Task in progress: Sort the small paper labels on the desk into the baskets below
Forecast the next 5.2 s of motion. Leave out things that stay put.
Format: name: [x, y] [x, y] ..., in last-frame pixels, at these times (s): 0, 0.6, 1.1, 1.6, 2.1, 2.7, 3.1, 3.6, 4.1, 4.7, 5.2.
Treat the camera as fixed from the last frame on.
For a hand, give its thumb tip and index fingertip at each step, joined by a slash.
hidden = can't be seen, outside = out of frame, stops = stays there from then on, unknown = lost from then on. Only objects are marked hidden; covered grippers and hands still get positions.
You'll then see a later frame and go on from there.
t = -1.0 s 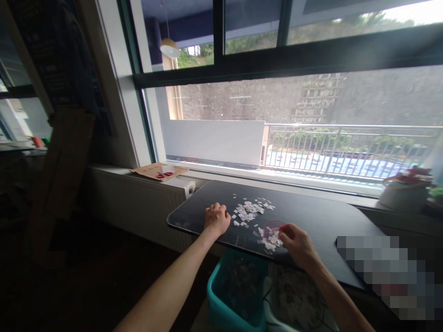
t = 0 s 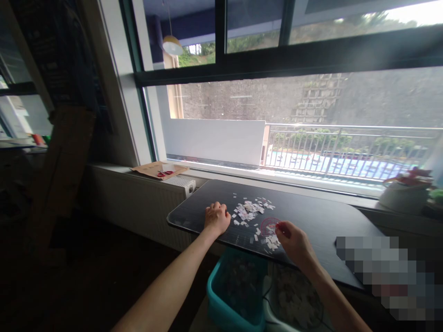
clear red protractor: [271, 226] [266, 226] [274, 225] [271, 227] [276, 225] [291, 225] [290, 225] [291, 225] [291, 225] [271, 228] [264, 231]
left hand: [227, 212]/[226, 211] [227, 213]/[226, 212] [227, 212]/[226, 211] [227, 212]/[226, 211] [227, 212]/[226, 212] [257, 231]/[259, 231] [261, 238]/[263, 237] [262, 229]/[261, 232] [260, 215]/[259, 218] [219, 209]/[218, 206] [219, 211]/[218, 211]
right hand: [275, 229]/[274, 229] [273, 229]/[272, 229] [280, 229]/[279, 229] [279, 230]/[277, 230] [282, 229]/[279, 228] [298, 229]/[296, 228] [297, 229]/[295, 229] [297, 229]/[295, 230] [297, 229]/[294, 229] [278, 233]/[276, 234] [273, 233]/[271, 235]

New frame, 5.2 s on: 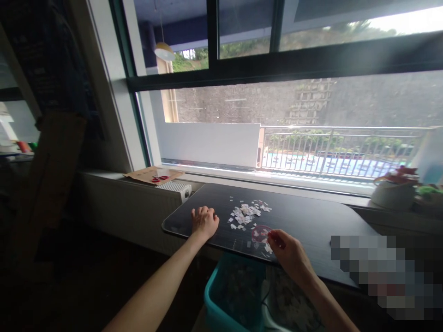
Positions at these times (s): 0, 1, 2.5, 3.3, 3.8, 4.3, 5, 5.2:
clear red protractor: [261, 234] [259, 245] [282, 239] [294, 236] [296, 237] [297, 234] stops
small pile of paper labels: [264, 242] [271, 239] [274, 239] [277, 241] stops
right hand: [269, 236]/[268, 238] [270, 249]/[267, 250] [293, 243]/[290, 244] [301, 241]/[298, 236] [305, 243]/[301, 238] [305, 239]/[300, 234] stops

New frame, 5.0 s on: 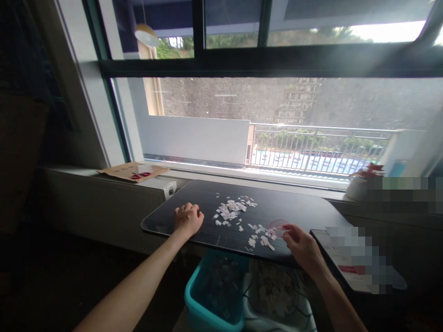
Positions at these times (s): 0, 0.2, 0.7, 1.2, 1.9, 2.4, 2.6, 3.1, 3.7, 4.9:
clear red protractor: [278, 228] [278, 227] [274, 230] [276, 228] [276, 229] [276, 229] [278, 226] [277, 227] [276, 229] [270, 235]
right hand: [286, 233]/[283, 229] [284, 231]/[281, 227] [281, 234]/[278, 232] [283, 233]/[280, 230] [282, 232]/[280, 231] [283, 233]/[280, 231] [283, 231]/[281, 228] [285, 231]/[282, 227] [280, 233]/[278, 229] [274, 239]/[272, 236]

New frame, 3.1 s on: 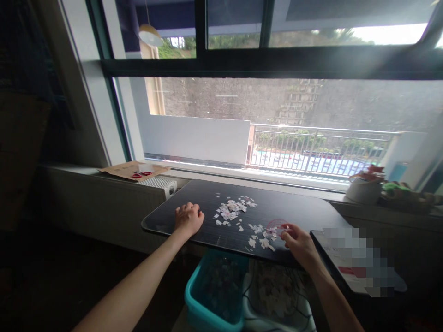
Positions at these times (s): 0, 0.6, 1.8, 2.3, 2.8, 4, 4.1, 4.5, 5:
clear red protractor: [277, 228] [276, 229] [270, 235] [286, 237] [288, 240] [283, 239] [283, 238] [289, 240] [293, 245]
right hand: [285, 232]/[282, 228] [280, 234]/[278, 229] [274, 240]/[272, 236] [294, 242]/[290, 239] [296, 244]/[291, 239] [292, 243]/[288, 235] [290, 243]/[287, 234] [296, 244]/[293, 236] [301, 248]/[297, 240]

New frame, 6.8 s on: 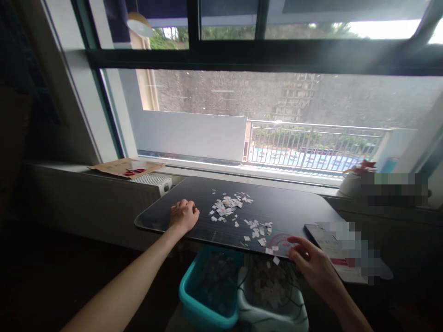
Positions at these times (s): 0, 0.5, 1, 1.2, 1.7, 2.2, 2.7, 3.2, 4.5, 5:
clear red protractor: [282, 244] [289, 242] [280, 244] [286, 245] [293, 247] [286, 245] [280, 237] [280, 238] [282, 237] [287, 239]
right hand: [289, 246]/[286, 240] [297, 247]/[295, 239] [289, 247]/[286, 242] [294, 249]/[292, 242] [301, 253]/[299, 245] [294, 250]/[292, 243] [287, 243]/[285, 235] [288, 242]/[284, 235] [291, 241]/[288, 235] [295, 243]/[293, 237]

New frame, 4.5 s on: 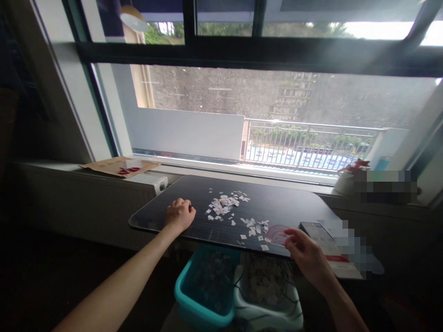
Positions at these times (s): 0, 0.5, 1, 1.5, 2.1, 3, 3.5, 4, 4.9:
left hand: [192, 208]/[190, 207] [192, 208]/[190, 207] [192, 208]/[190, 207] [192, 208]/[190, 207] [192, 208]/[191, 207] [264, 247]/[270, 245] [253, 248]/[260, 244] [253, 250]/[262, 247] [258, 257]/[267, 250]
right hand: [287, 239]/[284, 234] [292, 241]/[289, 235] [288, 237]/[285, 230] [286, 236]/[283, 229] [287, 240]/[285, 233] [290, 239]/[287, 233] [295, 240]/[291, 233] [280, 239]/[275, 235] [285, 232]/[280, 228]

